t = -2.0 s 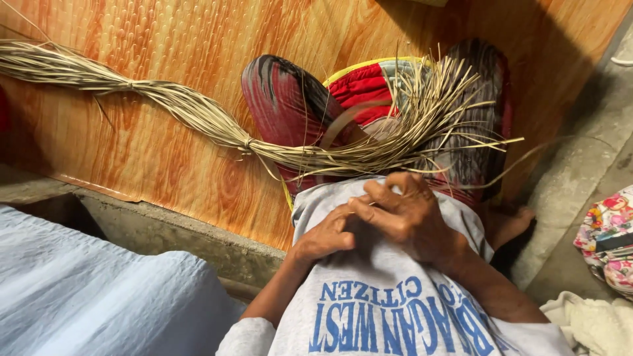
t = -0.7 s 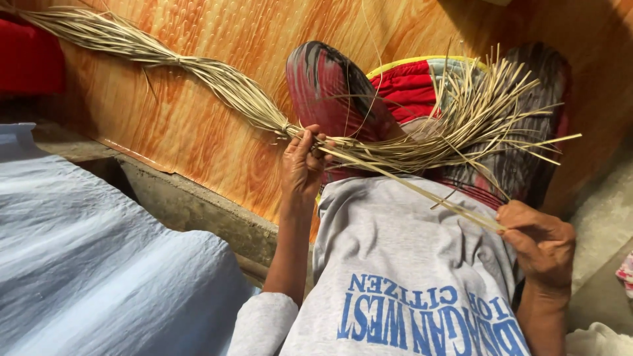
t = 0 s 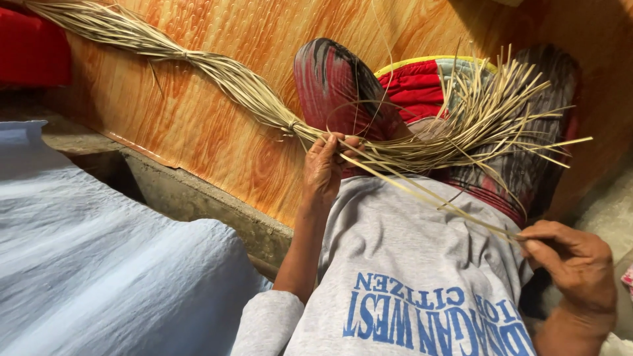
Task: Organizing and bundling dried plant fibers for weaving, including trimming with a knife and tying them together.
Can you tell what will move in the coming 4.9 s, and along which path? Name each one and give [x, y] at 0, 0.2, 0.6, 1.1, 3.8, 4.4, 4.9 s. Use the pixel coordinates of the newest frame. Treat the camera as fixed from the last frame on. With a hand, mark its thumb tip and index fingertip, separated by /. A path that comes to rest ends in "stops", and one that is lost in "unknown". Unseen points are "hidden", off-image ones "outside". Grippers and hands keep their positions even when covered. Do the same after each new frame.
long split dried fiber strip: [420, 192] [429, 188] [423, 173] [426, 190] [430, 178] [415, 193] [391, 122]
left hand: [331, 137]/[338, 137] [328, 135]/[335, 135] [317, 135]/[323, 137] [292, 132]/[301, 123] [279, 134]/[283, 127] [252, 132]/[255, 126] [211, 117]/[217, 106]
right hand: [532, 250]/[525, 237] [546, 246]/[544, 249] [578, 253]/[568, 246] [595, 248]/[594, 247] unknown

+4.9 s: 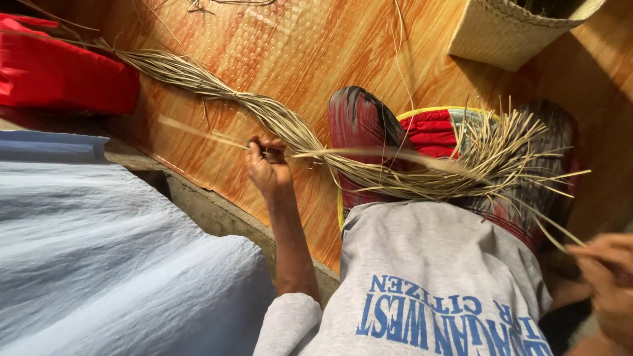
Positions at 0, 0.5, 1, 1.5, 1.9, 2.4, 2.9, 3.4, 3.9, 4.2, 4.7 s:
long split dried fiber strip: [396, 154] [388, 142] [392, 148] [387, 153] [383, 149] [428, 170] [415, 176] [428, 175] [432, 181] [433, 168] [419, 170]
left hand: [247, 145]/[253, 137] [381, 180]/[380, 173] [382, 180]/[379, 174] [376, 152]/[372, 155] [381, 182]/[379, 182] [438, 215]/[437, 217] [435, 217]/[434, 221] [443, 217]/[441, 223] [442, 223]/[438, 224] [438, 220]/[435, 224] [434, 215]/[431, 222]
right hand: [584, 260]/[576, 250] [471, 190]/[474, 183] [471, 188]/[473, 181] [463, 188]/[466, 183] [457, 206]/[455, 199] [457, 227]/[462, 224] [444, 223]/[454, 223] [439, 222]/[445, 223] [444, 218]/[448, 221] [443, 217]/[446, 226] [435, 217]/[437, 222]

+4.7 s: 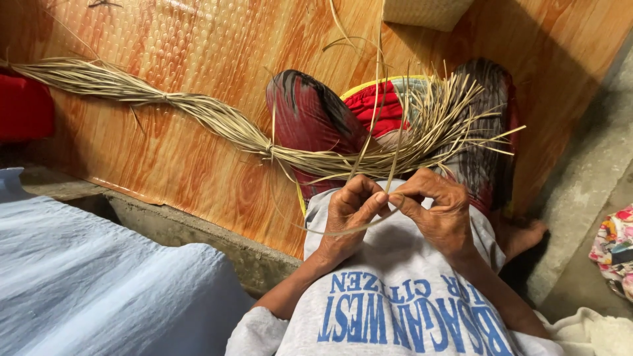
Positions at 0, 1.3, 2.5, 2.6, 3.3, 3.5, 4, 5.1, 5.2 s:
long split dried fiber strip: [366, 148] [389, 151] [356, 149] [345, 140] [343, 108] [343, 107] [346, 111] [353, 117] [354, 117]
left hand: [387, 194]/[386, 201] [384, 191]/[385, 197] [395, 194]/[387, 180] [398, 193]/[396, 181] [389, 147]/[384, 148] [389, 144]/[387, 142] [393, 145]/[397, 148] [395, 144]/[400, 145] [403, 145]/[409, 146]
right hand: [389, 196]/[392, 200] [396, 165]/[389, 180] [397, 198]/[392, 193] [399, 193]/[397, 187] [414, 142]/[408, 135] [405, 144]/[406, 133] [398, 142]/[403, 134] [411, 137]/[412, 139] [407, 138]/[408, 138]

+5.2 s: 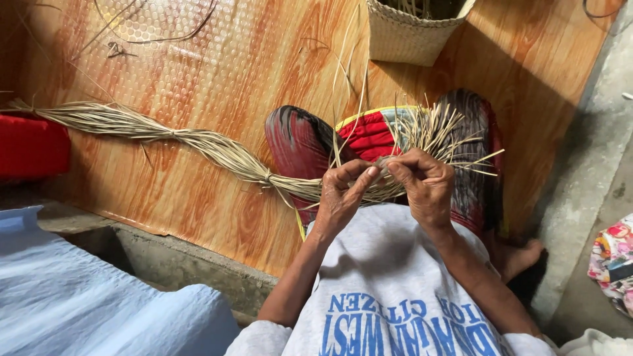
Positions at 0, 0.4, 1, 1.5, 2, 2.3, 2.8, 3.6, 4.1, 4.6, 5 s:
long split dried fiber strip: [336, 146] [336, 146] [345, 139] [345, 142] [339, 142] [332, 142] [311, 138] [272, 157] [276, 162] [271, 165] [283, 139]
left hand: [382, 169]/[388, 170] [380, 173]/[385, 175] [374, 167]/[376, 169] [380, 166]/[382, 167] [378, 170]/[380, 169] [372, 174]/[372, 174] [278, 122]/[275, 123] [249, 130]/[254, 109] [352, 160]/[355, 155] [320, 162]/[312, 159] [267, 141]/[276, 135]
right hand: [386, 163]/[387, 163] [382, 166]/[387, 167] [383, 165]/[383, 157] [388, 157]/[389, 159] [384, 160]/[384, 160] [377, 167]/[376, 167] [409, 161]/[409, 162] [361, 160]/[363, 162] [358, 156]/[359, 156] [362, 151]/[363, 152] [363, 155]/[364, 156]

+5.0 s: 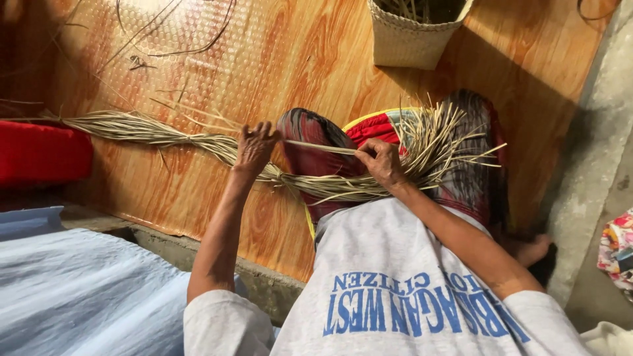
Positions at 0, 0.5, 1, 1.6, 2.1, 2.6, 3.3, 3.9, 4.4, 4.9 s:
long split dried fiber strip: [282, 140] [274, 146] [274, 144] [272, 144] [270, 142] [266, 142] [272, 143] [273, 140] [273, 136] [282, 142]
long dried fiber strip: hidden hidden hidden hidden hidden [458, 141] [458, 141] [493, 126] [507, 116] [591, 111]
left hand: [268, 144]/[276, 138] [336, 160]/[325, 139] [336, 163]/[330, 145] [334, 163]/[331, 147] [335, 163]/[334, 149] [334, 161]/[331, 147] [332, 161]/[331, 147] [331, 158]/[331, 145] [330, 155]/[327, 140] [437, 150]/[445, 140]
right hand: [356, 154]/[357, 154] [354, 158]/[356, 155] [488, 152]/[479, 160] [468, 174]/[471, 169] [490, 168]/[486, 165] [531, 161]/[526, 159] [552, 162]/[521, 160] [481, 128]/[472, 140] [469, 129]/[472, 135] [514, 129]/[514, 137]

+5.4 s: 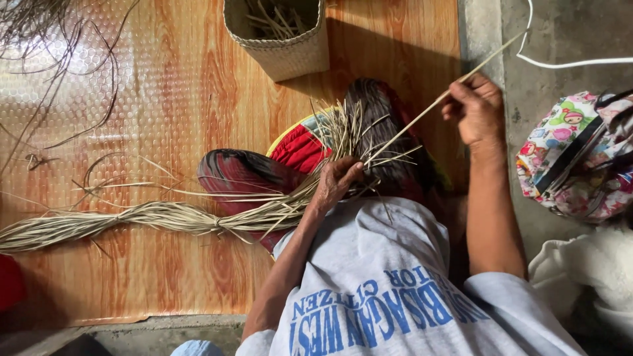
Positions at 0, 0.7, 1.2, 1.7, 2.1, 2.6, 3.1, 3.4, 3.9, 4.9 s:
long dried fiber strip: [435, 103] [386, 139] [401, 127] [412, 114] [431, 121] [431, 109] [421, 129] [433, 119] [451, 112] [325, 208]
left hand: [363, 166]/[364, 170] [363, 169]/[363, 173] [361, 169]/[360, 175] [363, 171]/[363, 176] [361, 172]/[360, 177] [360, 172]/[361, 176] [358, 173]/[359, 177] [358, 175]/[359, 176] [337, 158]/[338, 153] [270, 180]/[285, 173]
right hand: [456, 82]/[461, 86] [371, 148]/[372, 151] [394, 128]/[391, 131] [372, 148]/[372, 152] [390, 133]/[386, 136] [374, 150]/[371, 147] [369, 154]/[365, 155] [459, 108]/[455, 105] [497, 111]/[493, 111] [333, 190]/[331, 209]

